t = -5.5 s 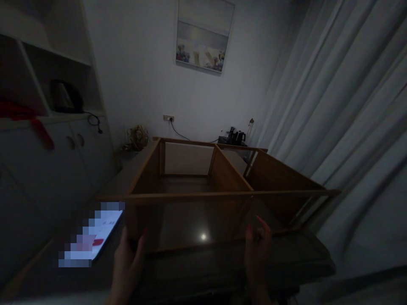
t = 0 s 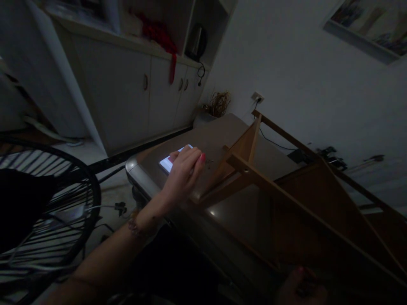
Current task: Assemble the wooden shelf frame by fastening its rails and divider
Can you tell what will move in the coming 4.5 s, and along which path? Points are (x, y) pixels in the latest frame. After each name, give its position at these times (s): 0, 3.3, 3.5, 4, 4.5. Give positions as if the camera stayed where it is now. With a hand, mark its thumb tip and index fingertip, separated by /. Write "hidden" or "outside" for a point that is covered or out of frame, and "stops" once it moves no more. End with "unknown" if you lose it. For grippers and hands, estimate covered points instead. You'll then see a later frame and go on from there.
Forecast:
wooden ladder-like side frame: (296, 241) (348, 273) (352, 274) (347, 259) (339, 252)
left hand: (204, 156)/(201, 168) (249, 170)/(253, 164) (247, 171)/(252, 163) (247, 174)/(250, 163) (247, 176)/(248, 165)
right hand: (296, 266)/(301, 286) (284, 288)/(260, 261) (288, 241)/(268, 222) (250, 219)/(240, 201) (252, 213)/(241, 197)

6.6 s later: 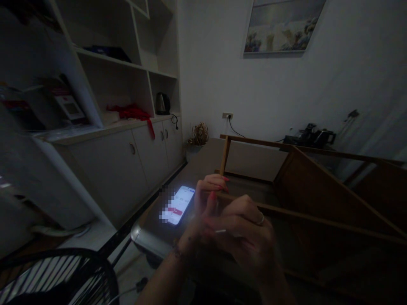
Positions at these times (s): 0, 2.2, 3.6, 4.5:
wooden ladder-like side frame: (304, 249) (307, 252) (311, 255) (309, 255)
left hand: (213, 195)/(222, 192) (222, 214)/(233, 192) (215, 215)/(232, 194) (215, 209)/(229, 192)
right hand: (210, 226)/(210, 226) (208, 217)/(215, 220) (216, 209)/(217, 208) (217, 207)/(216, 208)

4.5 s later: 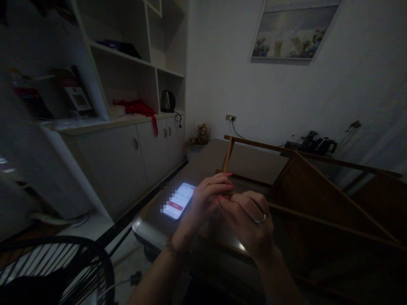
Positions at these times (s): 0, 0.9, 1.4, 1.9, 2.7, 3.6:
left hand: (219, 203)/(232, 190) (220, 203)/(232, 191) (224, 206)/(233, 191) (226, 199)/(233, 191) (226, 199)/(232, 191) (224, 203)/(231, 190)

